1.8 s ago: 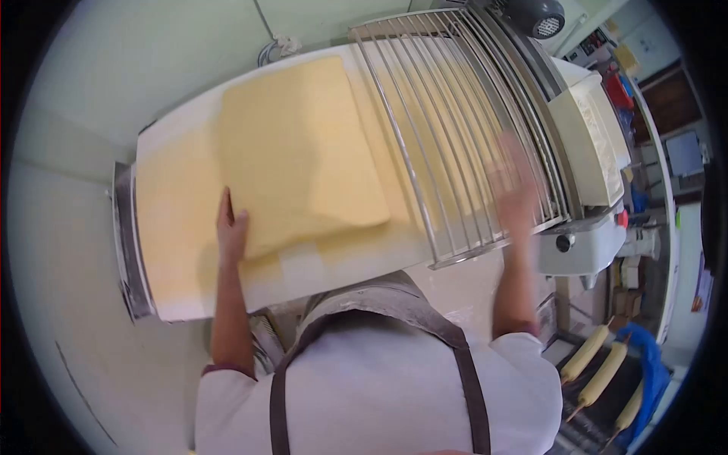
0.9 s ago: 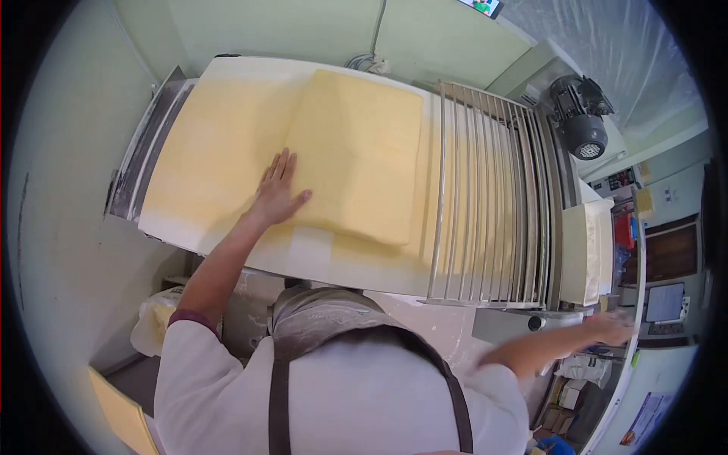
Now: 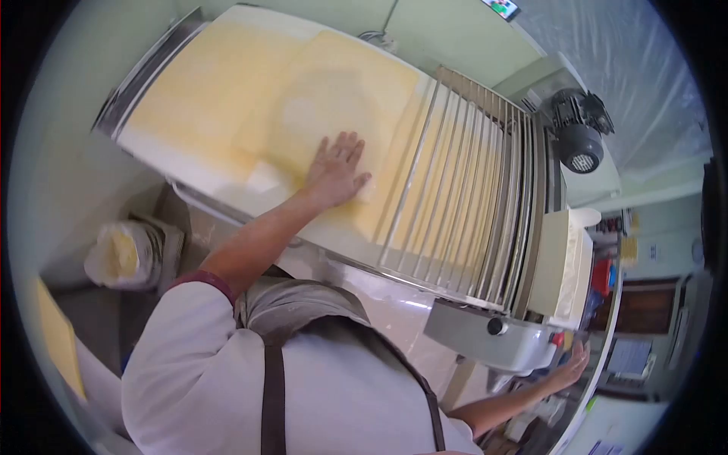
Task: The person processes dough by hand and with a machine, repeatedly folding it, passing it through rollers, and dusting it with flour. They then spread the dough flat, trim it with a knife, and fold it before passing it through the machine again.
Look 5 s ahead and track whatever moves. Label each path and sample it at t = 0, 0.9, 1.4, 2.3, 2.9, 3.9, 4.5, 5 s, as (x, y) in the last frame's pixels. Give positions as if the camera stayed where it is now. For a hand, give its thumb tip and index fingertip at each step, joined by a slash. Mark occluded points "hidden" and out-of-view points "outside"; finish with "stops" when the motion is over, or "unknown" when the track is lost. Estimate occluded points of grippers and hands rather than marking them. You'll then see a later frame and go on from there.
pale yellow dough sheet: (332, 119) (534, 259) stops
grey metal thickness adjustment lever: (498, 381) (498, 381) (500, 384) (492, 382) (489, 379) (491, 383) (484, 377) (481, 372)
left hand: (365, 173)/(359, 139) (397, 389)/(388, 379) (502, 391)/(498, 381) (495, 381)/(493, 380) (500, 383)/(495, 382) (495, 379)/(486, 379) (494, 379)/(486, 378) (487, 377)/(479, 372)
right hand: (576, 350)/(579, 344) (552, 322)/(543, 311) (546, 372)/(554, 365) (515, 374)/(509, 360) (485, 359)/(487, 333) (556, 349)/(564, 339) (555, 321)/(547, 309) (559, 355)/(561, 342)

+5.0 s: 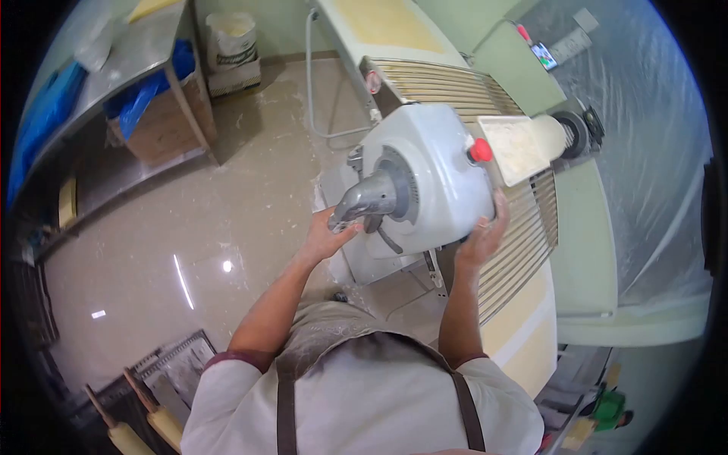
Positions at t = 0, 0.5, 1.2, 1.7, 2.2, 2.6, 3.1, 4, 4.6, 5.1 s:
pale yellow dough sheet: (492, 234) (492, 234) (492, 234) (492, 234) (492, 234) (492, 234) (492, 234) (500, 293) (490, 254) (478, 230)
left hand: (358, 229)/(355, 217) (363, 212)/(352, 208) (365, 212)/(350, 213) (357, 214)/(347, 211) (363, 222)/(352, 222) (353, 218)/(350, 208) (356, 206)/(347, 192) (312, 166)/(309, 156) (308, 165)/(295, 153) (330, 180)/(322, 168)
right hand: (484, 213)/(492, 193) (472, 208)/(478, 183) (465, 196)/(459, 183) (415, 142)/(412, 138) (389, 104)/(399, 106) (382, 99)/(399, 101) (479, 256)/(499, 222) (550, 286)/(557, 284) (545, 292)/(549, 288) (533, 270)/(532, 264)

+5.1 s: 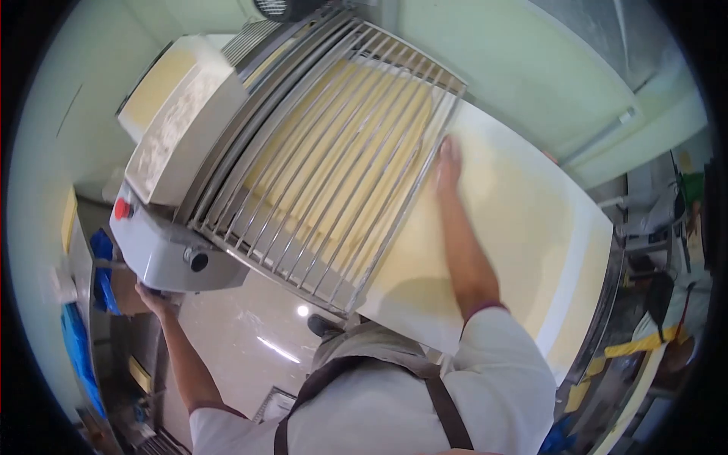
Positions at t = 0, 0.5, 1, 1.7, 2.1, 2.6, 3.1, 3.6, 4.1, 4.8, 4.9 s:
pale yellow dough sheet: (336, 165) (173, 94) stops
left hand: (135, 285)/(143, 272) (138, 283)/(156, 279) (149, 278)/(160, 275) (169, 286)/(167, 283) (168, 286)/(165, 284) (95, 245)/(96, 232) (122, 182)/(128, 178) unknown
right hand: (445, 145)/(446, 136) (429, 196)/(427, 178) (204, 226)/(211, 215) (189, 220)/(193, 214) (158, 158)/(166, 140) (168, 66)/(161, 79) (626, 355)/(624, 350) (628, 319)/(626, 309) (598, 333)/(600, 321) (549, 312)/(544, 298) (562, 307)/(574, 315)

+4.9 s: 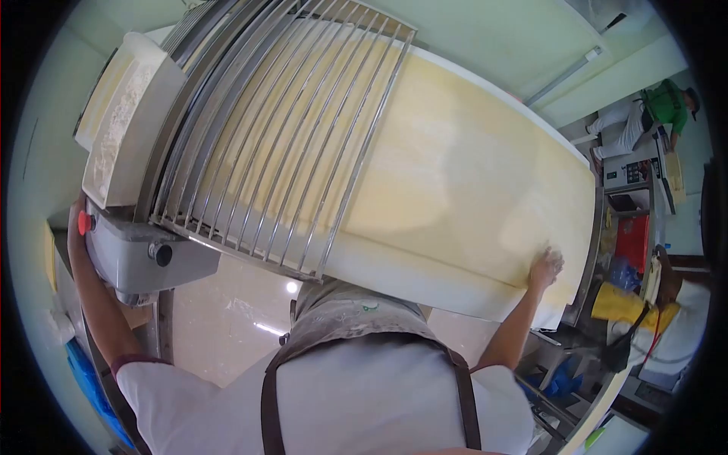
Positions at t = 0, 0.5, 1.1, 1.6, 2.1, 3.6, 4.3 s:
pale yellow dough sheet: (421, 168) (507, 200) (542, 221) (518, 209) (443, 198) (365, 170) (380, 132)
right hand: (545, 247)/(559, 255) (368, 224)/(388, 186) (436, 136)/(465, 125) (382, 237)/(409, 206) (393, 237)/(421, 215) (427, 207)/(452, 193) (496, 124)/(513, 118)

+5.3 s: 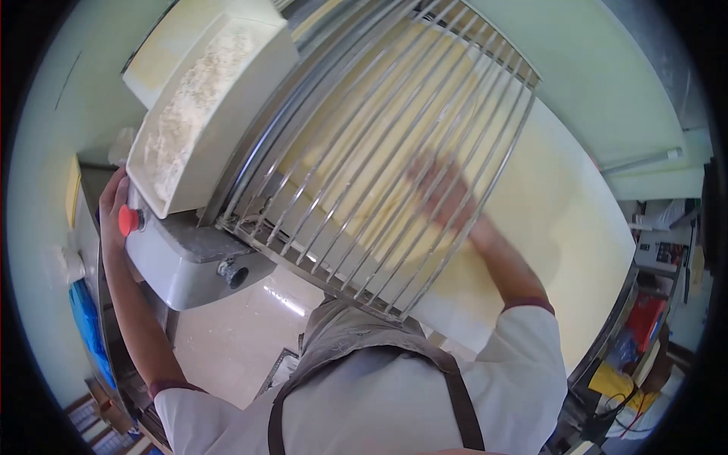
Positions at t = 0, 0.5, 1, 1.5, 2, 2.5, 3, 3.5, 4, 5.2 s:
pale yellow dough sheet: (381, 148) (181, 50) (181, 50) (181, 50) (181, 50) (181, 50) (181, 50) (202, 34) (209, 32) (503, 275)
grey metal thickness adjustment lever: (170, 284) (170, 284) (168, 276) (180, 271) (179, 271) (172, 278) stops
left hand: (123, 180)/(127, 167) (124, 179)/(131, 169) (167, 289)/(180, 270) (190, 284)/(185, 275) (189, 286)/(184, 274) (164, 281)/(168, 258) (136, 106)/(140, 95) (204, 34)/(218, 26) (227, 15)/(244, 5) (185, 41)/(190, 27)
right hand: (419, 197)/(410, 167) (489, 229)/(509, 205) (226, 243)/(220, 222) (206, 250)/(198, 251) (184, 255)/(193, 224) (192, 243)/(210, 210) (177, 253)/(203, 239) (205, 315)/(240, 328) (183, 286)/(214, 311) (149, 247)/(187, 245)

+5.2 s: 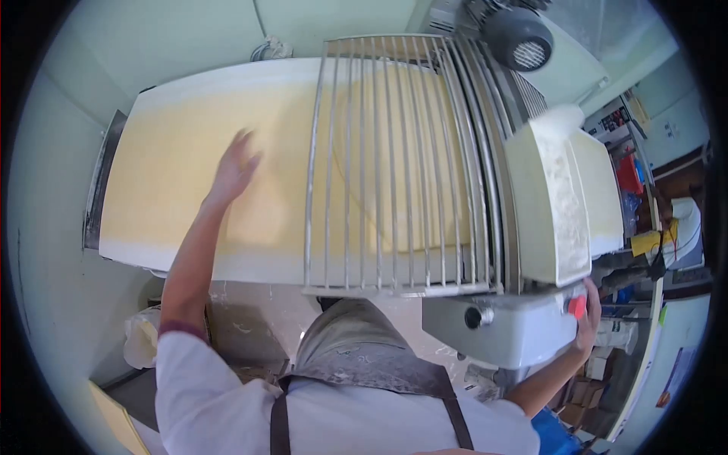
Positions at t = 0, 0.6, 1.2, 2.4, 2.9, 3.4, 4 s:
grey metal thickness adjustment lever: (508, 369) (508, 369) (504, 367) (524, 384) (528, 400) (512, 412) hidden
left hand: (254, 156)/(247, 132) (353, 400)/(344, 387) (489, 367)/(484, 367) (497, 367)/(489, 369) (495, 380)/(480, 373) (276, 420)/(271, 415) (235, 202)/(228, 174)
right hand: (583, 304)/(584, 281) (545, 367)/(557, 355) (521, 373)/(509, 358) (488, 374)/(477, 338) (492, 376)/(492, 342) (507, 358)/(509, 339) (543, 330)/(547, 323)

